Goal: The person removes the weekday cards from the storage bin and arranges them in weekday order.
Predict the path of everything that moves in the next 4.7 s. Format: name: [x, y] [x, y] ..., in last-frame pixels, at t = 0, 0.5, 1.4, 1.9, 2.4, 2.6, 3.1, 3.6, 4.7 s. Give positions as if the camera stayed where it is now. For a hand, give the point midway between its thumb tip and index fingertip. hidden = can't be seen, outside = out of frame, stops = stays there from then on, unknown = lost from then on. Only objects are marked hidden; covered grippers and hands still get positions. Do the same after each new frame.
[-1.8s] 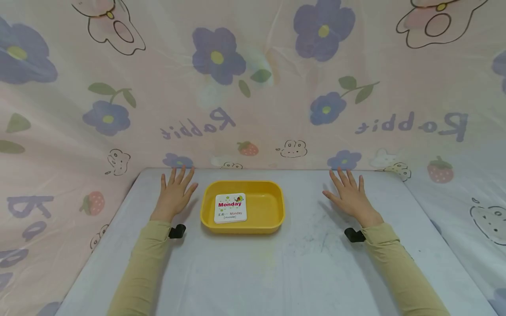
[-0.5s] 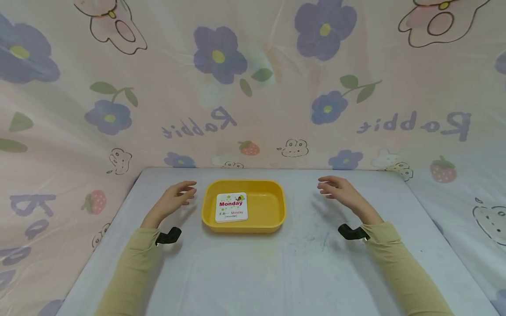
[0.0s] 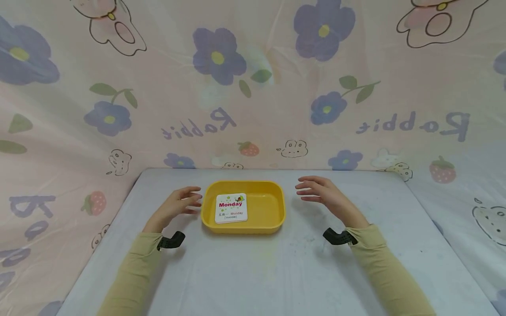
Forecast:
right hand: [304, 182] [280, 182] [256, 188] [252, 191] [248, 193] [246, 194] [244, 195] [242, 197] [240, 201]

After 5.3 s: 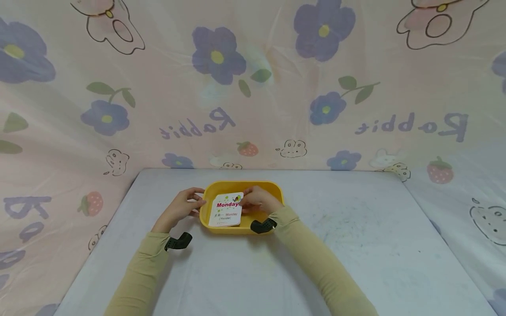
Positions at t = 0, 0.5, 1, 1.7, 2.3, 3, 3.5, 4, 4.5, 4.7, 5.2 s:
white Monday card: [227, 207] [237, 203] [250, 194] [272, 179] [300, 181] [298, 192] stops
right hand: [241, 202] [249, 197] [262, 185] [286, 174] [314, 177] [313, 189] [312, 190] [312, 192] stops

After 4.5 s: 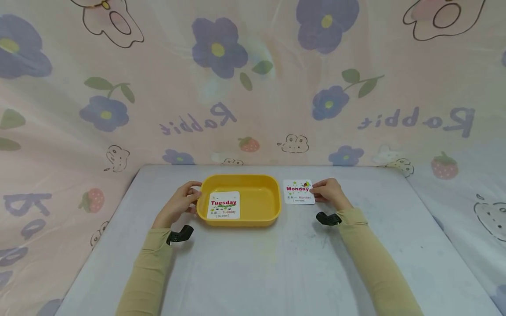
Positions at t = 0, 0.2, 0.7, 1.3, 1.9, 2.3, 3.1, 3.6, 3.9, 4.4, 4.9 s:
right hand: [315, 190] [314, 190] [314, 192] [316, 187] [285, 171] [260, 177] [244, 187] [240, 190] [239, 191] stops

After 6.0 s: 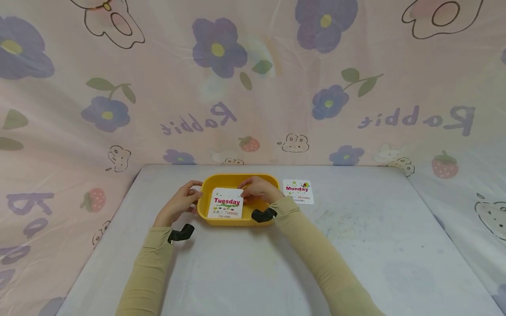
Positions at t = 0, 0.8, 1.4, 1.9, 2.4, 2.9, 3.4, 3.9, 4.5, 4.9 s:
white Tuesday card: [226, 204] [234, 199] [238, 198] [248, 191] [280, 179] [314, 184] [327, 191] stops
right hand: [241, 194] [248, 189] [252, 187] [263, 179] [295, 166] [330, 172] [343, 181] [347, 182] stops

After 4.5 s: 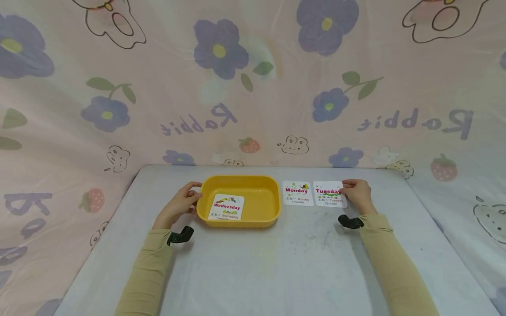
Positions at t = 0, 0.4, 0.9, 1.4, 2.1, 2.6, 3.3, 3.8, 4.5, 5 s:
right hand: [346, 187] [345, 187] [345, 188] [345, 188] [339, 178] [313, 169] [278, 172] [257, 181] [246, 188] [246, 189]

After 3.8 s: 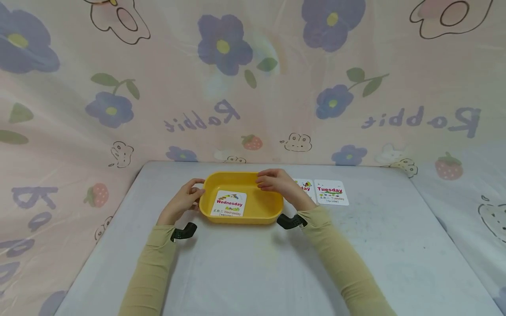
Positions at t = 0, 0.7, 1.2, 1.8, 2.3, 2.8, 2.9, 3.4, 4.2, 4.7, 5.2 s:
white Wednesday card: [229, 204] [229, 204] [229, 204] [229, 204] [228, 205] [228, 202] [228, 202] [229, 202] [236, 200] [240, 197] [249, 189]
right hand: [260, 178] [248, 185] [249, 186] [247, 188] [246, 192] [243, 193] [243, 193] [243, 194] [250, 190] [254, 186] [262, 178]

